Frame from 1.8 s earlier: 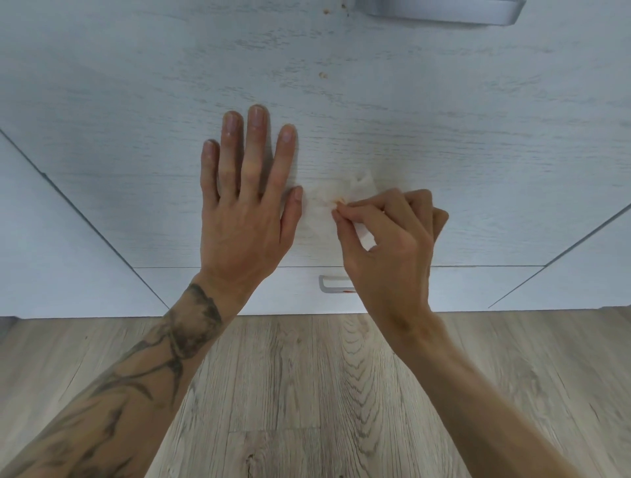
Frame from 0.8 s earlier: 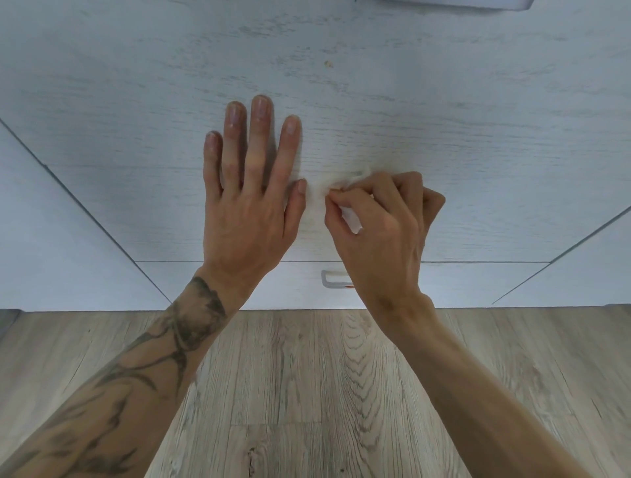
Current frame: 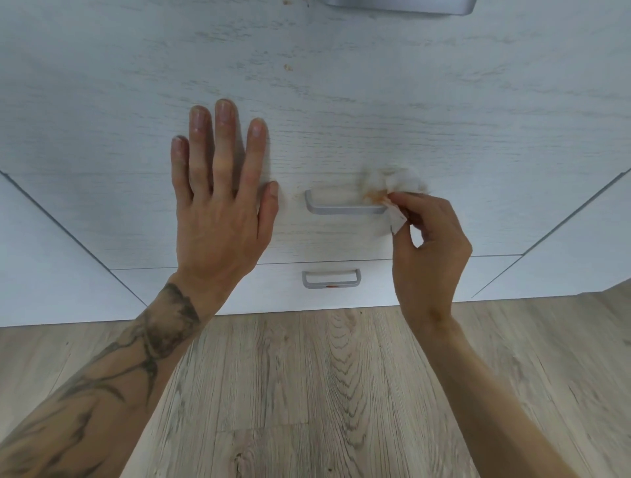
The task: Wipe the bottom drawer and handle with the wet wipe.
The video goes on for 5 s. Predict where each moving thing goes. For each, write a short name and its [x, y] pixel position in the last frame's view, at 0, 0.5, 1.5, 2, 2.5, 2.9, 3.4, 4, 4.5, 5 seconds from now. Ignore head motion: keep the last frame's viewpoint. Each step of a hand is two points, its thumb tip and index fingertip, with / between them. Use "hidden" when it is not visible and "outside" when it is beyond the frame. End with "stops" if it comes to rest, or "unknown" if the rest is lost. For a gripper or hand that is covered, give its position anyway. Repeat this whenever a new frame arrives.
white stained wet wipe: [390, 197] [363, 236] [329, 279] [328, 282] [311, 283] [328, 278] [303, 273] [302, 270] [300, 274] [312, 276]
left hand: [263, 177]/[237, 120] [263, 177]/[237, 120] [276, 255]/[253, 218] stops
right hand: [401, 220]/[392, 199] [381, 245]/[374, 237] [340, 287]/[337, 279] [340, 286]/[338, 280] [318, 287]/[318, 281] [338, 290]/[332, 278] [305, 283]/[303, 285] [308, 278]/[304, 282] [311, 282]/[306, 287] [316, 285]/[316, 287]

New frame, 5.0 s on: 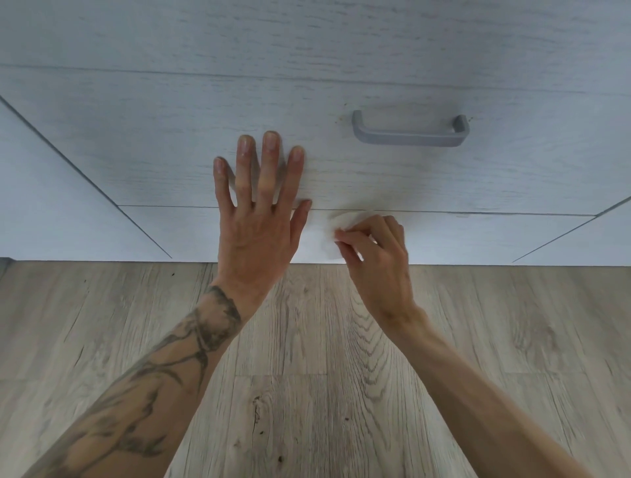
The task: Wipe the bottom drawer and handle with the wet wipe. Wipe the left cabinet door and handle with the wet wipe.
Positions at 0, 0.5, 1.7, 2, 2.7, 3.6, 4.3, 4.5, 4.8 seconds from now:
white stained wet wipe: [342, 226] [340, 228] [330, 228] [364, 228] [313, 194] hidden hidden hidden hidden
left hand: [304, 198]/[283, 150] [304, 199]/[281, 149] [305, 199]/[282, 148] [301, 198]/[278, 148] [209, 200]/[185, 116] unknown
right hand: [346, 237]/[346, 238] [346, 239]/[345, 240] [332, 242]/[328, 235] [372, 245]/[367, 238] [327, 202]/[314, 179] unknown

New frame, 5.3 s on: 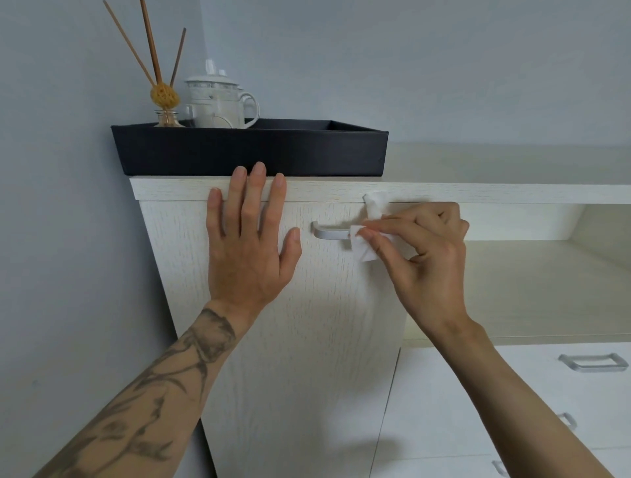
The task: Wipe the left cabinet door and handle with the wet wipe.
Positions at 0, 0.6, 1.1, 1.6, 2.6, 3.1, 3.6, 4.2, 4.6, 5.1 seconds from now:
white stained wet wipe: [370, 232] [344, 221] [362, 222] [332, 221] [329, 221] [333, 219] [377, 217] [407, 211] [408, 221] [392, 228]
right hand: [369, 231]/[368, 222] [345, 231]/[344, 221] [357, 230]/[354, 223] [322, 228]/[322, 222] [319, 229]/[320, 221] [329, 236]/[327, 222] [373, 236]/[371, 225] [417, 228]/[410, 216] [403, 239]/[409, 218] [386, 246]/[387, 233]

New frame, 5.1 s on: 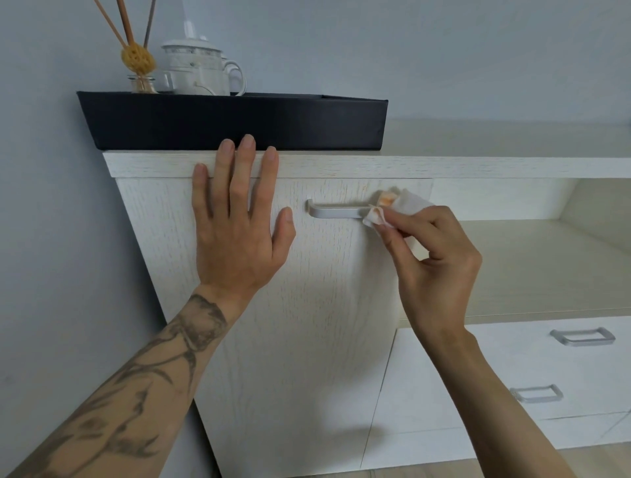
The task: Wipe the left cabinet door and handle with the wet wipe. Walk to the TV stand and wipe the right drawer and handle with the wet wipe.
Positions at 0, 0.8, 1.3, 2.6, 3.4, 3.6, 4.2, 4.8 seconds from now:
white stained wet wipe: [391, 206] [292, 205] [390, 199] hidden hidden hidden hidden hidden
right hand: [385, 224]/[387, 211] [305, 208]/[305, 207] [387, 217]/[387, 204] unknown

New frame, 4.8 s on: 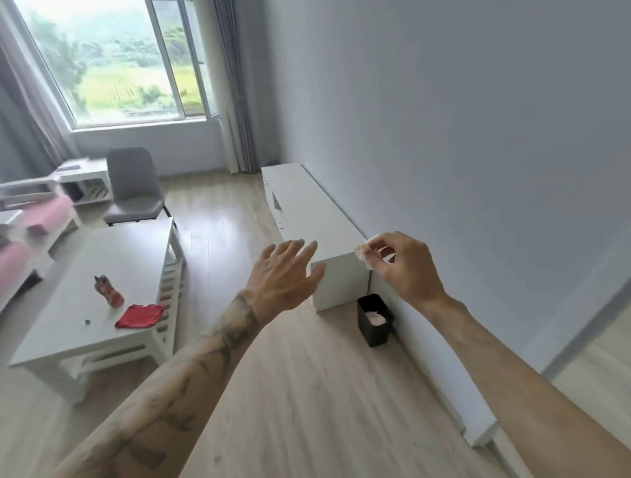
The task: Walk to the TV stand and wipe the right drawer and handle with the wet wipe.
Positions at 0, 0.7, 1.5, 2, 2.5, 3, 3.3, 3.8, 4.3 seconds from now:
white stained wet wipe: [367, 253] [258, 170] [269, 166] [277, 186] [286, 222] [294, 245] stops
left hand: [323, 260]/[315, 237] [234, 174]/[235, 167] [255, 163]/[261, 160] [269, 181]/[276, 179] [285, 216]/[293, 214] [292, 231]/[298, 228] stops
right hand: [360, 251]/[365, 255] [254, 168]/[258, 172] [266, 166]/[266, 168] [277, 185]/[277, 186] [286, 221]/[287, 222] [292, 248]/[296, 243] [294, 251]/[295, 243] [296, 247]/[298, 246] [295, 245]/[296, 244]

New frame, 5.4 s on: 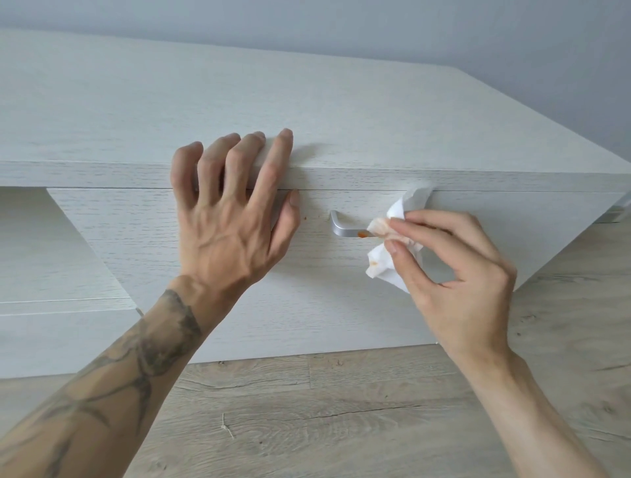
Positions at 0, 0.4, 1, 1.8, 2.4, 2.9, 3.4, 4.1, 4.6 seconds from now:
white stained wet wipe: [393, 239] [382, 231] [351, 244] [335, 236] [337, 237] [372, 240] [349, 232] [435, 228] [419, 238]
right hand: [399, 237]/[400, 220] [373, 232]/[375, 221] [373, 227]/[363, 221] [339, 218]/[339, 224] [344, 224]/[340, 225] [383, 231]/[382, 229] [361, 234]/[358, 226] [444, 227]/[446, 212] [423, 242]/[425, 224]

